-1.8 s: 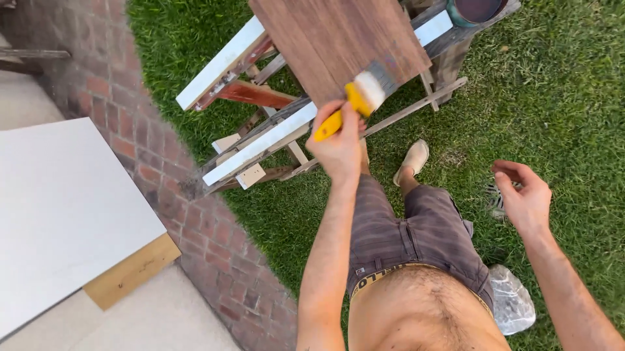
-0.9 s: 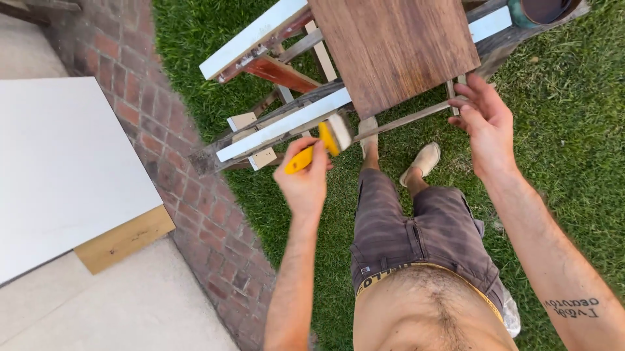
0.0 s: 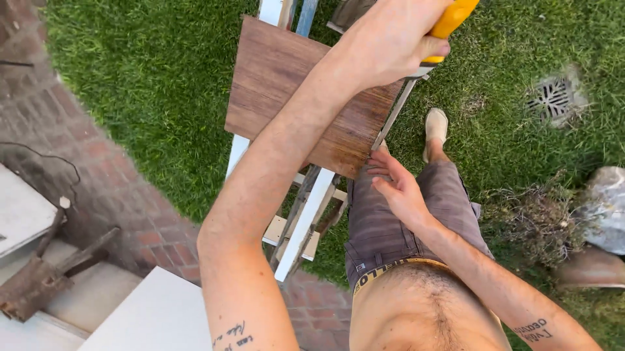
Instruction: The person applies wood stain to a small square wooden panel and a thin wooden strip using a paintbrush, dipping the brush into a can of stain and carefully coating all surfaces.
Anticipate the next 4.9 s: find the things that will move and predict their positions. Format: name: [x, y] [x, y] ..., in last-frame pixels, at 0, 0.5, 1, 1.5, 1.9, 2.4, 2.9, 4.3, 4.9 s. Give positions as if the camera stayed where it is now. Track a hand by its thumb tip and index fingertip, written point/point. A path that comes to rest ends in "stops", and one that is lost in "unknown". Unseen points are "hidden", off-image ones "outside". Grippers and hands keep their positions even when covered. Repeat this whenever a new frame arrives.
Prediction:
yellow-handled paintbrush: [437, 41] [395, 42] [319, 70] [381, 106] [267, 66] [231, 88] outside outside [228, 134]
left hand: [442, 52]/[433, 30] [404, 45]/[388, 33] [314, 64]/[312, 63] [372, 101]/[373, 103] [293, 79]/[290, 82] [246, 106]/[246, 100] [320, 8]/outside outside [227, 138]/[228, 132]
right hand: [376, 182]/[373, 154] [372, 179]/[368, 154] [368, 161]/[368, 149] [370, 160]/[373, 159] [359, 157]/[365, 148] [367, 162]/[371, 154] [372, 156]/[373, 151] [411, 147]/[412, 141] [394, 113]/[396, 106]

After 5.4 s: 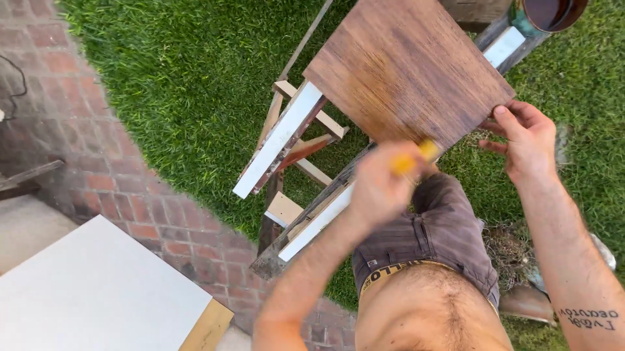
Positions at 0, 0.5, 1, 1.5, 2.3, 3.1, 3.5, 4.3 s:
yellow-handled paintbrush: [420, 155] [437, 188] [310, 80] [415, 153] [358, 102] [339, 81] [343, 29] outside
left hand: [414, 163]/[418, 153] [440, 200]/[445, 193] [322, 98]/[320, 89] [407, 161]/[409, 153] [344, 89]/[345, 86] [342, 115]/[345, 106] [354, 34]/[350, 27] outside
right hand: [498, 108]/[500, 106] [498, 110]/[500, 105] [496, 109]/[497, 102] [498, 111]/[499, 106] [500, 107]/[501, 103] [502, 107]/[502, 100] [507, 106]/[507, 101] [510, 105]/[510, 99]

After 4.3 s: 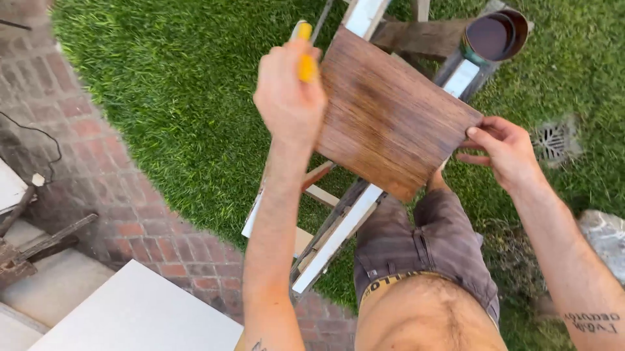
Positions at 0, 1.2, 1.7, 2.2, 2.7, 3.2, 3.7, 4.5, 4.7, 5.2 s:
yellow-handled paintbrush: [305, 49] [304, 29] [277, 57] [242, 108] [335, 159] [369, 191] [349, 146] [503, 187] [428, 139] [479, 120]
left hand: [320, 68]/[319, 57] [296, 15]/[296, 18] [275, 44]/[276, 41] [245, 98]/[244, 93] [344, 185]/[350, 171] [388, 205]/[388, 199] [364, 162]/[363, 148] [504, 194]/[506, 184] [447, 163]/[449, 149] [479, 131]/[481, 122]
right hand: [471, 134]/[471, 128] [495, 125]/[489, 116] [490, 126]/[487, 117] [483, 128]/[479, 120] [482, 130]/[479, 122] [485, 137]/[481, 128] [496, 137]/[490, 129] [508, 106]/[485, 116] [524, 93]/[486, 112] [536, 90]/[485, 115]

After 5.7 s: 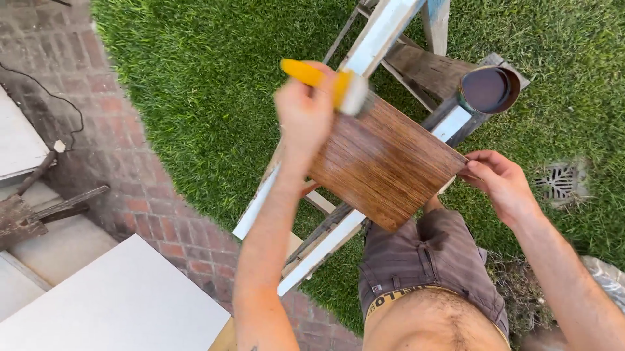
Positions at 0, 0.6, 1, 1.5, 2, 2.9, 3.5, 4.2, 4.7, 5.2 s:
yellow-handled paintbrush: [332, 86] [242, 104] [257, 153] [269, 177] [473, 106] [472, 91] stops
square wooden panel: [381, 158] [381, 158] [381, 158] [381, 158] [381, 158] [381, 158] [382, 154] [359, 207] [359, 295] [377, 255]
left hand: [333, 76]/[334, 76] [236, 102]/[242, 105] [240, 154]/[243, 152] [258, 180]/[261, 176] [456, 89]/[451, 97] [456, 87]/[432, 91] [338, 65]/[333, 87] [142, 336]/[178, 234] outside outside/[232, 319]
right hand: [470, 165]/[466, 156] [464, 164]/[461, 161] [462, 166]/[460, 163] [460, 165]/[457, 160] [466, 169]/[463, 163] [477, 169]/[471, 165] [470, 187]/[467, 174] [493, 333]/[535, 283] outside outside/[550, 331]

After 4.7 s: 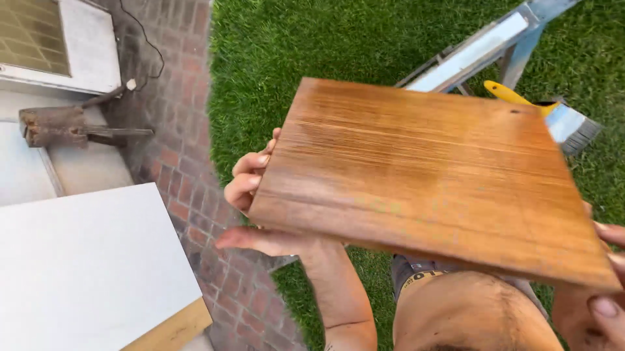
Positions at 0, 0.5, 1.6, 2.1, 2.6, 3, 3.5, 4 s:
square wooden panel: [425, 175] [430, 179] [437, 153] [402, 207] [384, 167] [403, 147] [403, 144] [400, 135]
left hand: [221, 241]/[261, 182] [318, 178]/[341, 139] [305, 147]/[309, 127] [270, 246]/[280, 223] [313, 134]/[323, 124] [346, 88]/[359, 85] [337, 86]/[352, 85] [345, 90]/[347, 66]
right hand: [588, 299]/[596, 250] [565, 286]/[573, 239] [549, 200]/[545, 174] [488, 238]/[491, 200] [450, 293]/[466, 237] [424, 282]/[449, 234] [429, 265]/[441, 228] [487, 163]/[481, 137]

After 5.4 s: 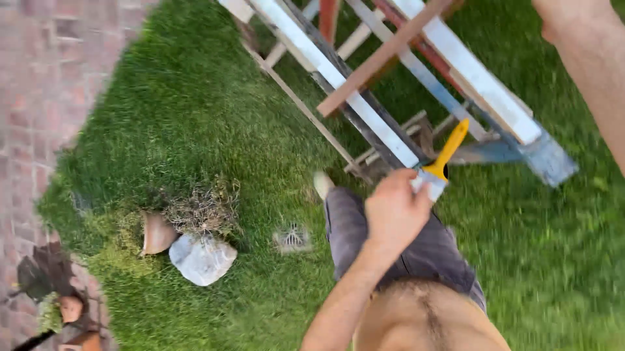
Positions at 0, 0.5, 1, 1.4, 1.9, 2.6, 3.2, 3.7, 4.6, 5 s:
yellow-handled paintbrush: [436, 168] [445, 155] [439, 158] [437, 159] [427, 188] [488, 128] [439, 82] [478, 39] [516, 9] [373, 134]
square wooden panel: hidden [389, 46] [403, 50] [417, 54] [413, 55] [433, 54] [433, 52] [432, 54] [426, 46] [418, 50]
left hand: [426, 185]/[416, 178] [450, 169]/[430, 162] [466, 150]/[450, 148] [454, 151]/[447, 150] [457, 202]/[451, 198] [549, 182]/[514, 162] [505, 99]/[465, 96] [537, 63]/[508, 57] [564, 57]/[530, 46] [439, 148]/[409, 157]

